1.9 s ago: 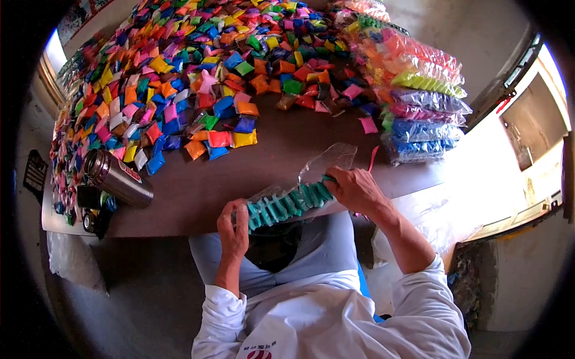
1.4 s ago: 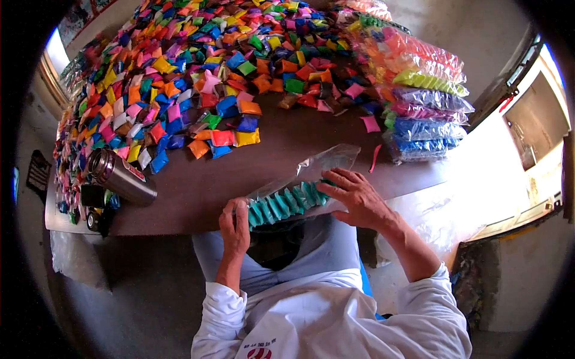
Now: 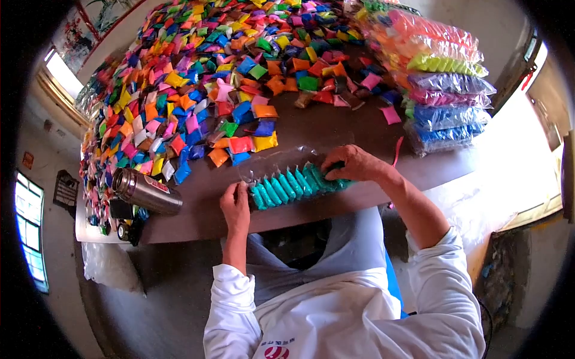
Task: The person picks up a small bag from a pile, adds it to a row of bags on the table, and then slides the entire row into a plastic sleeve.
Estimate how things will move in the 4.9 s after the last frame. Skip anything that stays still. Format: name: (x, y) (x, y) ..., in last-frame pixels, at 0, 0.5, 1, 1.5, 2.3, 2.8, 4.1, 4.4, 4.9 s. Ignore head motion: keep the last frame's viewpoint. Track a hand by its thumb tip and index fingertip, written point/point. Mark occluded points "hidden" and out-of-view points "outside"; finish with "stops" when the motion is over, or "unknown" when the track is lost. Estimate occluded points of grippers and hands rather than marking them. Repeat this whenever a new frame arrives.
clear plastic sleeve of teal packets: (299, 184) (299, 186) (298, 186) (302, 187) (304, 188) (314, 186) stops
left hand: (243, 182)/(243, 184) (242, 183)/(243, 185) (243, 184)/(244, 186) (244, 186)/(245, 186) (233, 192)/(240, 192) (279, 184)/(273, 180) (272, 188)/(269, 188) stops
right hand: (332, 181)/(318, 165) (305, 191)/(291, 168) (284, 197)/(270, 177) (268, 208)/(254, 188) (286, 199)/(278, 172) (288, 190)/(283, 178) (289, 199)/(281, 184) (299, 183)/(294, 170) (336, 176)/(333, 155)

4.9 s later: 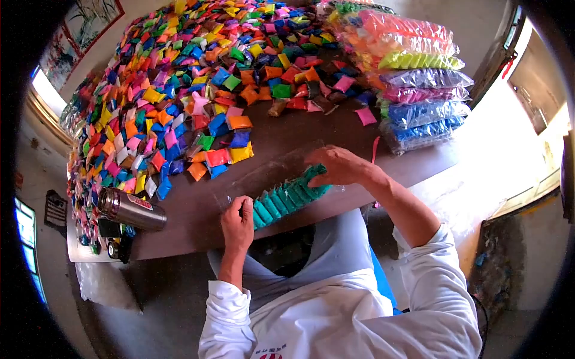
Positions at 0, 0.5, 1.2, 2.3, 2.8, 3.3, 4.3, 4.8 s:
left hand: (249, 199)/(249, 200) (249, 200)/(249, 201) (250, 199)/(249, 200) (251, 202)/(249, 201) (255, 204)/(250, 201) (258, 204)/(256, 203) stops
right hand: (312, 183)/(308, 161) (311, 164)/(312, 164) (299, 174)/(304, 170) (289, 204)/(279, 188) (271, 210)/(268, 199) (305, 175)/(300, 166) (315, 179)/(313, 172) (272, 215)/(264, 200)

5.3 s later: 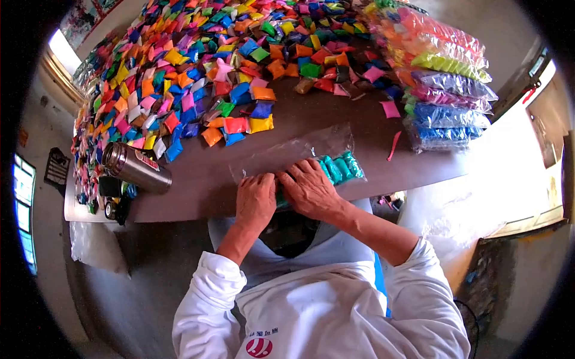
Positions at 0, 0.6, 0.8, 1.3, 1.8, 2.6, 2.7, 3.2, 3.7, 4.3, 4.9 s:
left hand: (274, 181)/(270, 182) (272, 183)/(272, 180) (281, 182)/(279, 181) (278, 186)/(277, 183) (280, 187)/(280, 180) (279, 185)/(279, 178) (280, 186)/(278, 178) (287, 182)/(282, 179) (280, 180)/(275, 180) stops
right hand: (287, 188)/(280, 172) (286, 188)/(288, 180) (288, 188)/(291, 179) (287, 189)/(290, 178) (287, 188)/(286, 175) (288, 186)/(288, 177) (290, 187)/(288, 177) (313, 166)/(315, 160) (304, 171)/(304, 158) (335, 140)/(333, 136) (313, 149)/(312, 136)

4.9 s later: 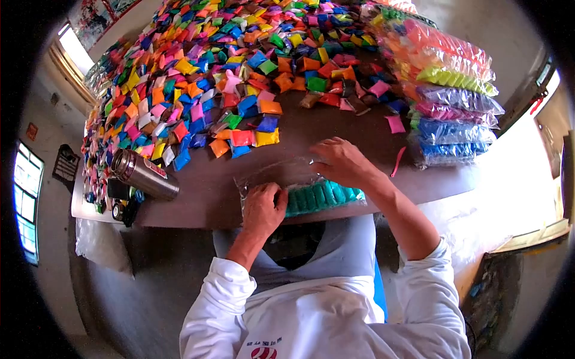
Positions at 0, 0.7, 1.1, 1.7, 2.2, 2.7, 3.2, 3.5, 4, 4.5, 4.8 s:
left hand: (284, 192)/(278, 193) (284, 193)/(279, 186) (277, 198)/(275, 193) (227, 195)/(235, 202) (233, 185)/(240, 199) (241, 206)/(240, 212) (240, 206)/(239, 204) (240, 208)/(239, 204) (239, 208)/(238, 204) (242, 209)/(240, 206) (242, 210)/(240, 210)
right hand: (315, 166)/(315, 153) (302, 186)/(303, 182) (306, 194)/(302, 190) (304, 206)/(289, 196) (303, 209)/(292, 199) (306, 208)/(293, 197) (352, 182)/(356, 176) (367, 151)/(368, 174) (360, 175)/(360, 182) (359, 183)/(365, 179) (368, 184)/(371, 167)

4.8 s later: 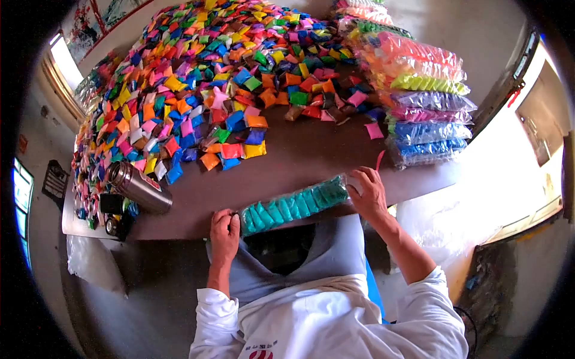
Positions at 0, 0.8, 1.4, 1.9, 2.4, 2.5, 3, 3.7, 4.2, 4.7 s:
clear plastic sleeve of teal packets: (295, 206) (293, 207) (291, 206) (301, 191) (298, 174) (301, 173) (319, 177) (304, 187) (305, 186) (300, 193)
left hand: (235, 218)/(233, 218) (235, 218)/(234, 219) (235, 218)/(233, 217) (231, 216)/(232, 218) (233, 218)/(234, 218) (233, 216)/(234, 216) (236, 218)/(235, 217) (238, 219)/(235, 220) (243, 248)/(253, 257) (257, 233)/(272, 237)
right hand: (351, 186)/(352, 170) (302, 224)/(297, 202) (297, 223)/(290, 207) (305, 188)/(303, 179) (289, 167)/(289, 156) (292, 177)/(289, 157) (318, 186)/(317, 157) (322, 161)/(332, 146) (314, 147)/(313, 133) (321, 151)/(323, 144)

